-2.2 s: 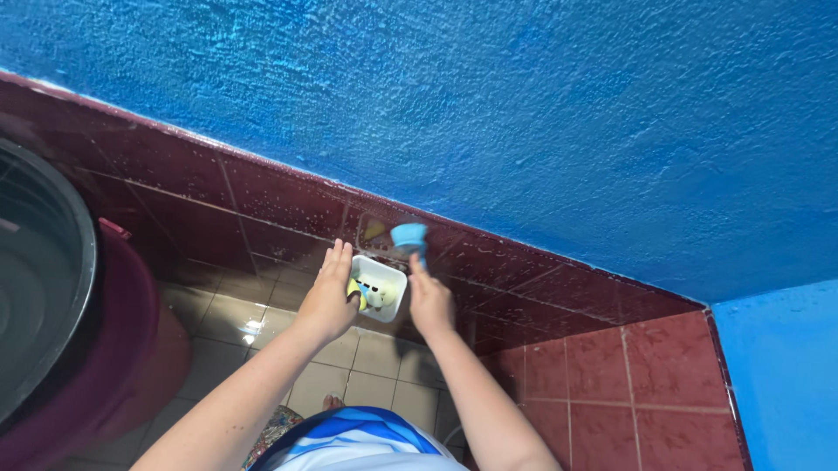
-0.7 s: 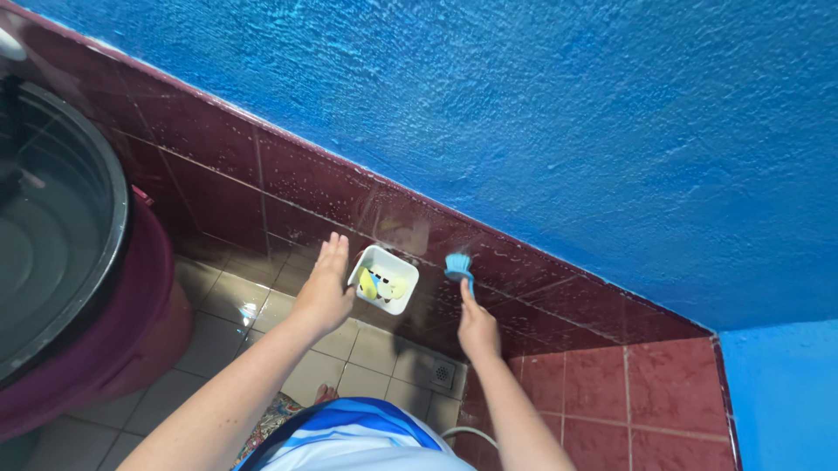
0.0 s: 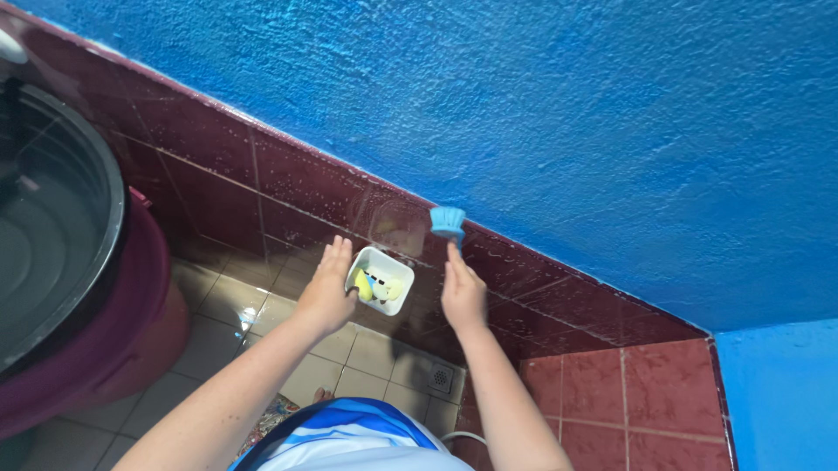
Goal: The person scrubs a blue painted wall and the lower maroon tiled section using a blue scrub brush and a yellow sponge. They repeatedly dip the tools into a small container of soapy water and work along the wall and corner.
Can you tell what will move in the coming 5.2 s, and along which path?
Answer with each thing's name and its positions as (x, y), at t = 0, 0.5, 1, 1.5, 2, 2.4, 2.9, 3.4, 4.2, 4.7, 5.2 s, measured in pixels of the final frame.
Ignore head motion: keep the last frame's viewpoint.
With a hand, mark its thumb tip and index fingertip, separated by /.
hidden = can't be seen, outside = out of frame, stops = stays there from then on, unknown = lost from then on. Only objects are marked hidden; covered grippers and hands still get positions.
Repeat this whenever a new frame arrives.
blue scrub brush: (452, 239) (476, 258) (456, 249) (389, 221) (355, 214) (340, 247) (308, 202) (309, 188) (279, 153) (250, 119) (280, 205)
left hand: (353, 292)/(344, 238) (353, 290)/(346, 237) (364, 291)/(357, 236) (342, 297)/(329, 244) (322, 289)/(306, 239) (334, 274)/(312, 247) (306, 221)/(302, 197) (304, 207)/(302, 186) (284, 164)/(280, 155) (255, 133)/(249, 122) (280, 200)/(288, 215)
right hand: (449, 267)/(449, 243) (475, 286)/(476, 263) (453, 277)/(455, 254) (394, 252)/(391, 225) (363, 247)/(358, 218) (345, 268)/(345, 234) (338, 219)/(324, 199) (365, 196)/(317, 169) (339, 192)/(295, 138) (339, 205)/(300, 147) (328, 205)/(295, 145)

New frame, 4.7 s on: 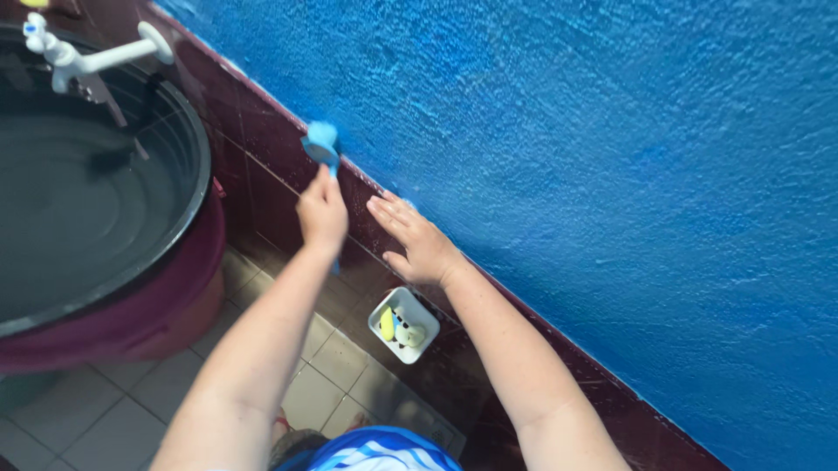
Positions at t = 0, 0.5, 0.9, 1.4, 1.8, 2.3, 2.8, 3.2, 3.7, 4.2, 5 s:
blue scrub brush: (329, 164) (324, 235) (303, 201) (329, 248) (365, 282) (338, 237) (355, 268) (305, 215) (364, 277) (330, 239) (321, 235)
left hand: (330, 177)/(326, 165) (325, 232)/(328, 246) (309, 205)/(317, 214) (332, 241)/(343, 248) (352, 268)/(360, 269) (325, 259)/(332, 265) (293, 249)/(299, 250) (278, 246)/(283, 244) (298, 235)/(302, 235) (254, 207)/(261, 207) (233, 192)/(238, 181)
right hand: (388, 258)/(370, 202) (377, 255)/(365, 199) (374, 254)/(368, 198) (382, 269)/(387, 248) (358, 298)/(361, 283) (335, 252)/(333, 241) (355, 283)/(352, 269) (307, 224)/(309, 227) (372, 292)/(365, 276) (331, 258)/(334, 249) (315, 257)/(322, 248)

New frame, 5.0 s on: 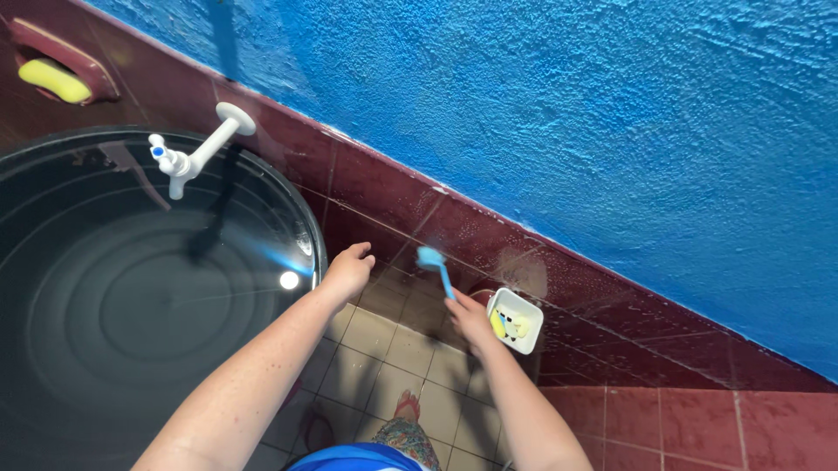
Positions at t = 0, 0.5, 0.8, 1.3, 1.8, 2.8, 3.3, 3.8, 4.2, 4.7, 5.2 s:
blue scrub brush: (444, 276) (382, 241) (454, 293) (393, 210) (425, 217) (536, 294) (582, 313) (638, 363) (563, 317) (595, 329) (631, 370)
white soap dish with soap pieces: (513, 321) (513, 321) (513, 321) (513, 321) (513, 321) (513, 321) (513, 321) (513, 321) (535, 328) (538, 327) (559, 329)
right hand: (446, 300)/(446, 288) (389, 268)/(388, 259) (458, 319)/(458, 307) (401, 242)/(396, 227) (433, 253)/(429, 236) (550, 331)/(540, 310) (600, 348)/(588, 327) (654, 389)/(640, 373) (582, 340)/(569, 327) (605, 363)/(595, 341) (633, 402)/(636, 380)

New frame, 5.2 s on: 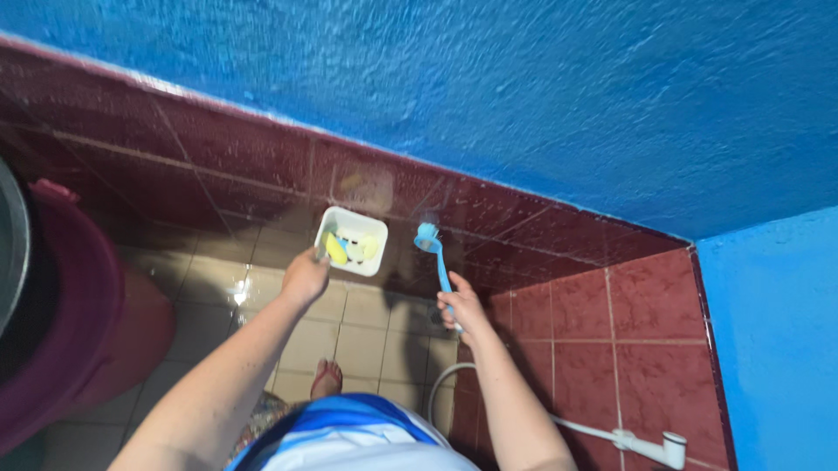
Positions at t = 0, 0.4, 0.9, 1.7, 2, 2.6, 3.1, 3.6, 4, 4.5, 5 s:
blue scrub brush: (440, 266) (411, 271) (417, 261) (415, 256) (360, 233) (371, 208) (465, 243) (312, 183) (511, 194) (544, 129) (471, 100)
left hand: (326, 260)/(315, 249) (317, 249)/(316, 245) (318, 250)/(321, 244) (312, 256)/(307, 250) (309, 251)/(306, 244) (314, 238)/(309, 228) (311, 242)/(308, 231) (327, 233)/(332, 229) (349, 249)/(352, 241) (376, 244)/(381, 232) (360, 226)/(367, 215)
right hand: (440, 296)/(449, 274) (384, 263)/(386, 265) (381, 257)/(391, 257) (418, 294)/(422, 269) (372, 263)/(368, 243) (391, 257)/(388, 233) (476, 286)/(474, 261) (331, 221)/(322, 197) (504, 250)/(512, 218) (511, 204)/(548, 159) (454, 193)/(491, 133)

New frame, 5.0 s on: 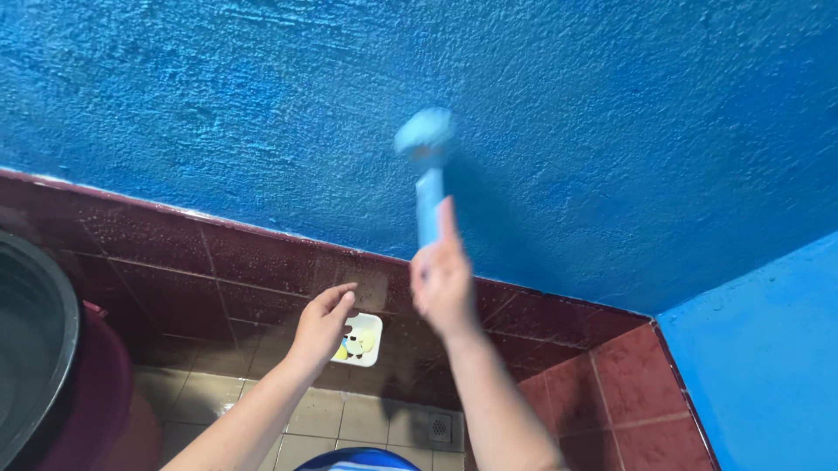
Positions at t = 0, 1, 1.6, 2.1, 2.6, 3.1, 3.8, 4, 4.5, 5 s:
blue scrub brush: (429, 183) (236, 240) (192, 225) (184, 114) (271, 132) (215, 237) (335, 408) outside outside outside
left hand: (351, 296)/(358, 287) (232, 302)/(241, 291) (184, 317)/(198, 306) (201, 316)/(212, 306) (140, 319)/(153, 308) (109, 301)/(127, 292) (309, 437)/(319, 426) outside outside outside
right hand: (425, 256)/(448, 206) (258, 283)/(251, 246) (216, 267)/(210, 230) (213, 190)/(217, 139) (271, 201)/(289, 156) (218, 273)/(230, 246) (310, 438)/(318, 429) outside outside outside

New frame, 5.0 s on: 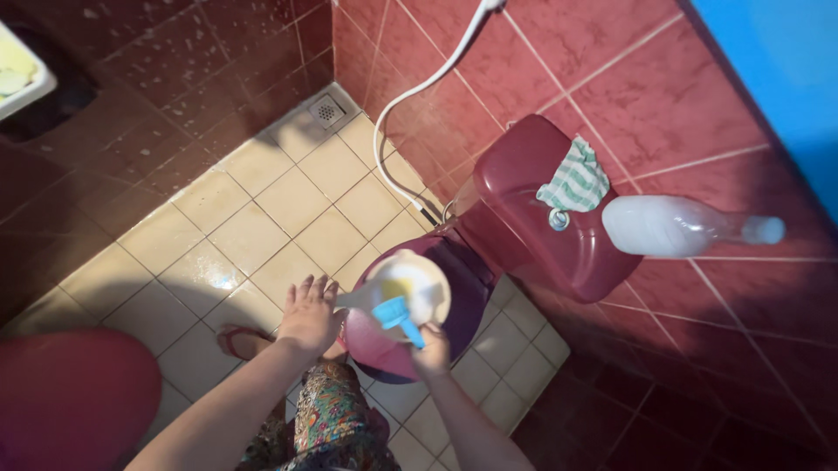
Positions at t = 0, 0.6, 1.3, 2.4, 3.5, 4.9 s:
blue scrub brush: (406, 327) (230, 291) (47, 276) outside outside outside
beige plastic water dipper: (405, 294) (180, 337) outside outside outside outside
yellow sponge: (397, 289) (181, 327) (50, 314) outside outside outside
left hand: (345, 310)/(334, 281) (179, 369)/(165, 377) (10, 378)/(17, 393) outside outside outside
right hand: (412, 338)/(410, 331) (263, 333)/(262, 281) (69, 358)/(34, 295) outside outside outside

